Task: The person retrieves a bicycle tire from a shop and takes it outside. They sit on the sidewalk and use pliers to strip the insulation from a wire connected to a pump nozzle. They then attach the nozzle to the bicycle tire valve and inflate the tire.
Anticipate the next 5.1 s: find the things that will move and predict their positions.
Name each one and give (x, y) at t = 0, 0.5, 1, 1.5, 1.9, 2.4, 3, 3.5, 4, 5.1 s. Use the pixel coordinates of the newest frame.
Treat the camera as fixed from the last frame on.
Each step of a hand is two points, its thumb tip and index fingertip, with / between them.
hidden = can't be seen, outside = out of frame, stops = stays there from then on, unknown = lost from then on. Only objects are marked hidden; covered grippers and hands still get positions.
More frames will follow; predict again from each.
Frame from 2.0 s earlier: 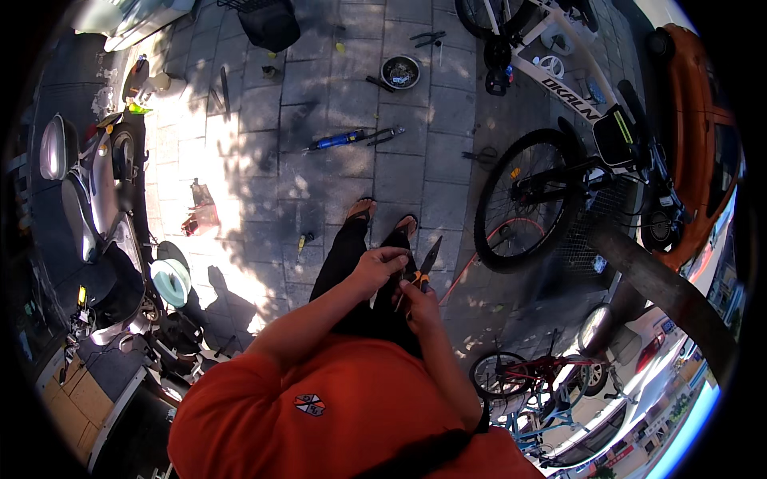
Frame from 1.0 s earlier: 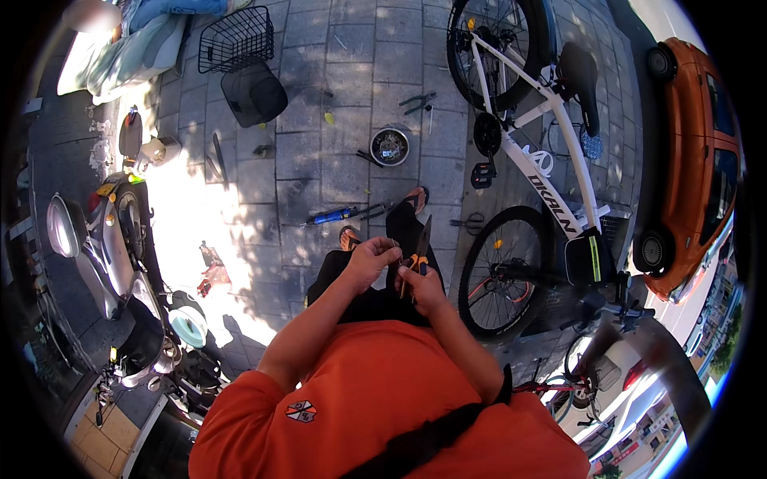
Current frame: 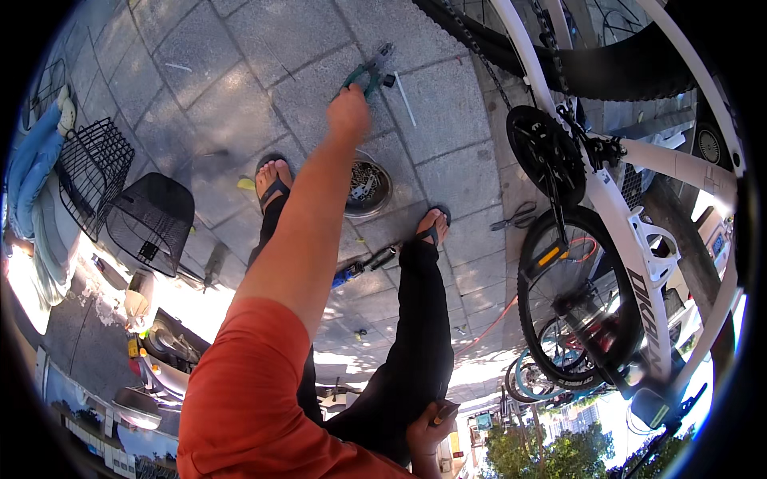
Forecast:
orange-handled needle-nose pliers: (445, 411) (423, 388) (448, 416) (465, 456) (461, 451) (458, 438) (474, 418) (523, 414) (559, 398) (664, 341)
green-handled combination pliers: (369, 72) (358, 271) (452, 455) (482, 454) (472, 443) (471, 438) (486, 419) hidden hidden hidden
left hand: (364, 103)/(354, 96) (350, 268)/(350, 270) (433, 463)/(431, 454) (487, 461)/(479, 457) (482, 445)/(475, 443) (480, 427)/(479, 420) (498, 425)/(498, 418) (531, 413)/(524, 409) (547, 424)/(538, 424) (590, 367)/(582, 359)
right hand: (434, 404)/(436, 407) (414, 395)/(419, 391) (440, 423)/(433, 418) (469, 460)/(471, 455) (468, 450)/(469, 450) (464, 436)/(464, 436) (469, 424)/(467, 420) (518, 419)/(519, 416) (554, 406)/(552, 402) (659, 343)/(658, 340)

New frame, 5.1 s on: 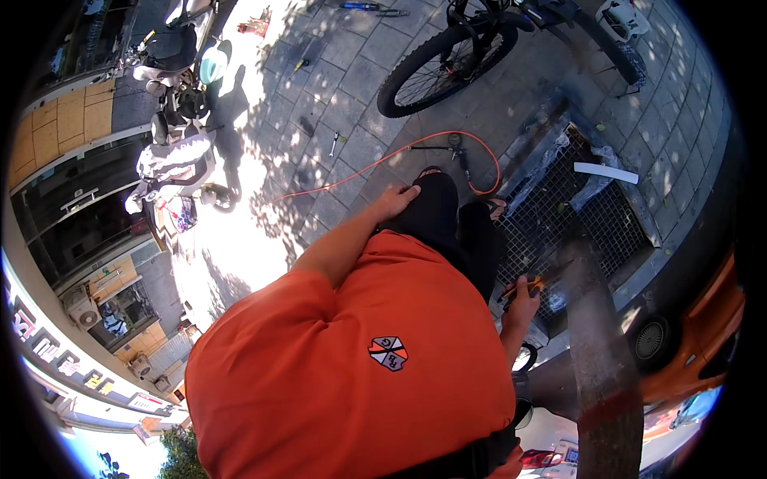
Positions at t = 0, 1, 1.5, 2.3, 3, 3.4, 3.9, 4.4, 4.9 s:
orange-handled needle-nose pliers: (531, 286) (623, 245) (622, 270) (623, 272) (608, 216) (531, 235) (483, 211) (462, 172) (453, 183)
green-handled combination pliers: hidden hidden hidden hidden hidden hidden (465, 176) (440, 144) (427, 201)
small stool with patterned round seat: (632, 71) (632, 71) (632, 71) (633, 126) (481, 181) (434, 190) (419, 221) (398, 236) (409, 209)
left hand: (415, 184)/(411, 189) (560, 141)/(551, 138) (623, 102)/(616, 104) (613, 129)/(609, 127) (471, 177)/(469, 171) (424, 180)/(427, 175) (421, 207)/(425, 204) (398, 227)/(404, 227) (446, 140)/(446, 139)
right hand: (523, 276)/(522, 277) (608, 243)/(605, 248) (605, 270)/(603, 273) (612, 272)/(611, 275) (597, 217)/(598, 218) (524, 233)/(526, 235) (478, 211)/(479, 214) (459, 174)/(459, 173) (444, 178)/(446, 179)

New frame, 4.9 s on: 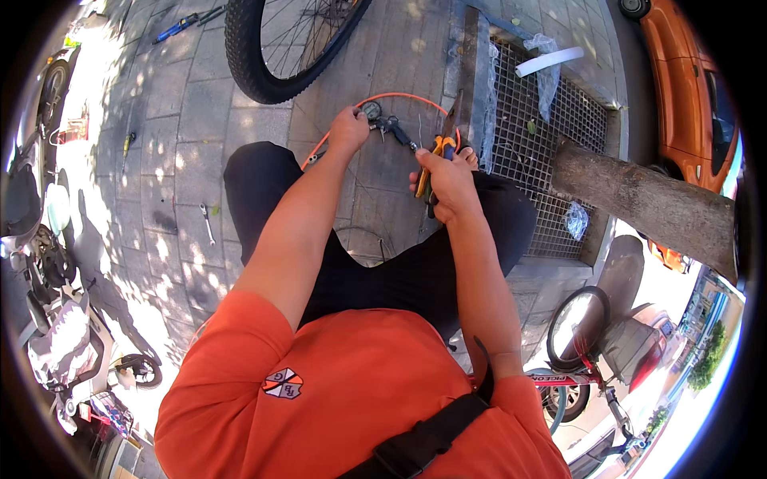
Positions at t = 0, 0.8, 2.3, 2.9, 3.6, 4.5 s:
orange-handled needle-nose pliers: (443, 145) hidden (417, 191) stops
green-handled combination pliers: (433, 199) (383, 201) (392, 205) stops
tire inflator with gauge, white nozzle and orange hose: (388, 125) (395, 124) (399, 115) (401, 113) (401, 112) (410, 149)
left hand: (363, 117)/(360, 119) (350, 111)/(348, 111) (336, 102)/(359, 119) (355, 117)/(366, 119) (371, 109)/(374, 110) (461, 61)/(457, 66)
right hand: (419, 147)/(420, 151) (394, 217)/(401, 213) (412, 209)/(409, 206) (404, 211)/(403, 210) (396, 200)/(399, 196) (491, 95)/(487, 91)

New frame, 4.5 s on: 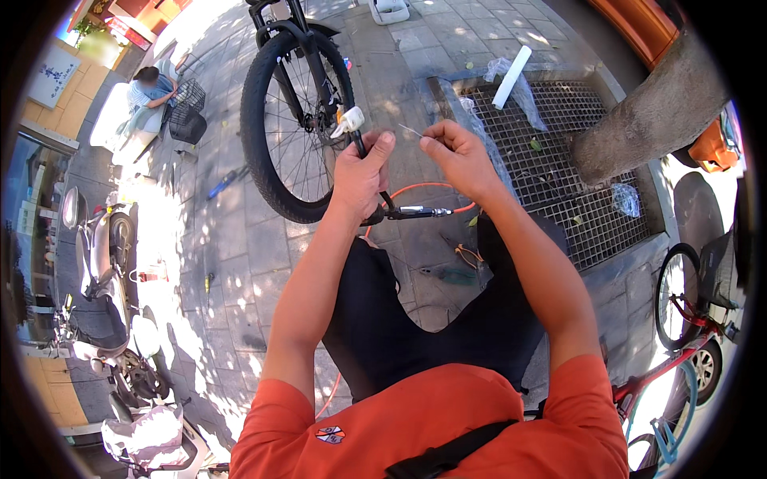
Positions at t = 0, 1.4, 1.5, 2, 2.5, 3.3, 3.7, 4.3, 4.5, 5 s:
tire inflator with gauge, white nozzle and orange hose: (393, 212) (403, 195) (403, 194) (404, 197) (402, 200) (405, 215) (406, 214) (416, 208) (418, 209) (409, 209)
short thin metal wire: (411, 132) (404, 145) (404, 144) (428, 138) (423, 135) (409, 142) (408, 142) (415, 140) (416, 143) (410, 145)
left hand: (385, 135)/(391, 139) (402, 147)/(403, 146) (402, 146)/(403, 145) (372, 138)/(389, 134) (369, 141)/(390, 143) (409, 150)/(414, 149) (412, 151)/(410, 146) (414, 156)/(411, 146) (413, 158)/(409, 146) (403, 151)/(408, 152)
right hand: (425, 143)/(424, 142) (420, 152)/(421, 160) (421, 153)/(421, 161) (441, 144)/(439, 154) (437, 144)/(436, 152) (432, 155)/(430, 152) (430, 153)/(429, 150) (417, 147)/(422, 159) (420, 150)/(423, 159) (420, 149)/(421, 151)

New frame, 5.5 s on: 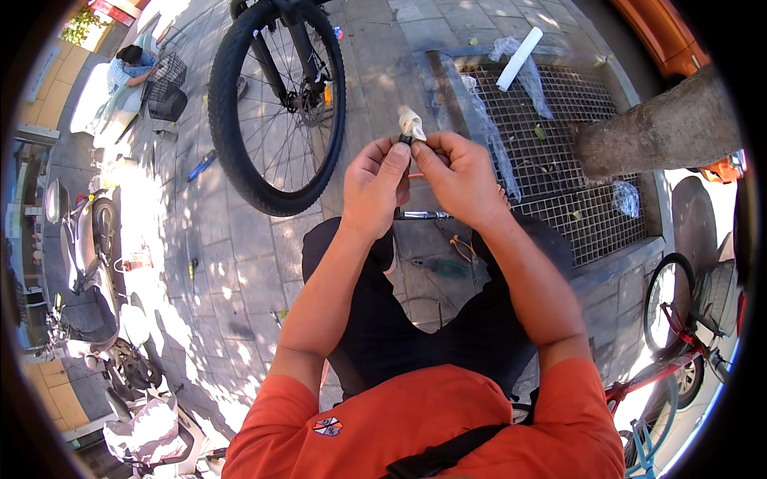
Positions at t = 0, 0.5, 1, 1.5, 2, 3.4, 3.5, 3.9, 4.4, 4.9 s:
green-handled combination pliers: (440, 266) (440, 266) (440, 266) (440, 266) (440, 266) (456, 278) (470, 290) (543, 344) (499, 319) (485, 307)
tire inflator with gauge, white nozzle and orange hose: (405, 214) (403, 204) (411, 205) (409, 213) (397, 217) (394, 238) (380, 279) (384, 396) (392, 373) (391, 362)
short thin metal wire: (406, 141) (402, 154) (411, 163) (405, 171) (383, 144) (362, 116) (352, 117) (383, 271) (388, 280) (391, 279)
left hand: (399, 145)/(407, 146) (386, 138)/(390, 138) (388, 141)/(399, 145) (381, 146)/(392, 155) (355, 135)/(370, 135) (331, 121)/(364, 119) (318, 124)/(359, 125) (311, 258)/(341, 290) (337, 261)/(358, 287) (337, 261)/(355, 269)
right hand: (417, 149)/(416, 148) (414, 158)/(417, 158) (427, 147)/(418, 153) (407, 153)/(411, 160) (440, 131)/(445, 143) (486, 291)/(482, 288) (509, 310)/(495, 303) (600, 343)/(586, 325) (579, 311)/(558, 298) (575, 305)/(543, 284)

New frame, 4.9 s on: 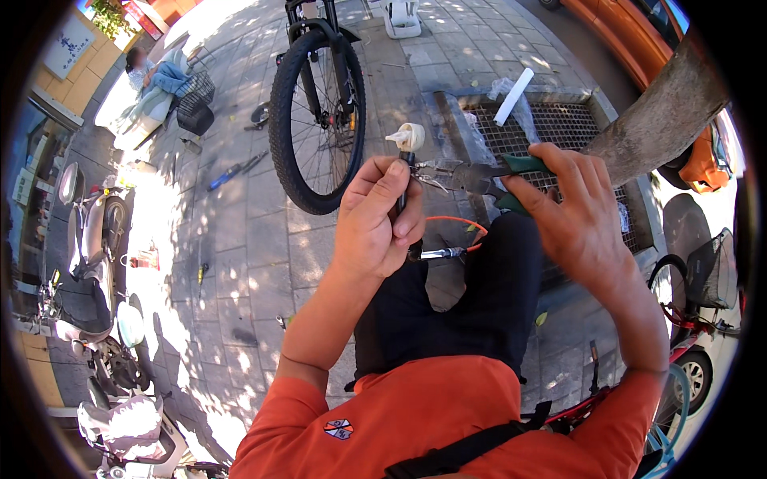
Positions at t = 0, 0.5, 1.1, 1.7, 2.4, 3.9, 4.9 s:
green-handled combination pliers: (485, 178) (483, 181) (476, 203) (498, 230) (521, 198) (515, 182) (520, 165)
tire inflator with gauge, white nozzle and orange hose: (423, 254) (425, 255) (420, 252) (424, 241) (426, 252) (409, 266) (412, 267)
short thin metal wire: (425, 176) (425, 174) (425, 155) (451, 171) (441, 164) (450, 169) (453, 169)
left hand: (391, 165)/(402, 171) (390, 162)/(404, 179) (381, 182)/(398, 165) (404, 197)/(421, 173) (416, 152)/(436, 157) (428, 154)/(443, 168) (434, 157)/(442, 170)
right hand: (551, 203)/(521, 176) (543, 206)/(521, 184) (525, 229)/(514, 216) (538, 286)/(524, 280) (551, 237)/(538, 206) (569, 195)/(549, 169) (582, 168)/(567, 157)

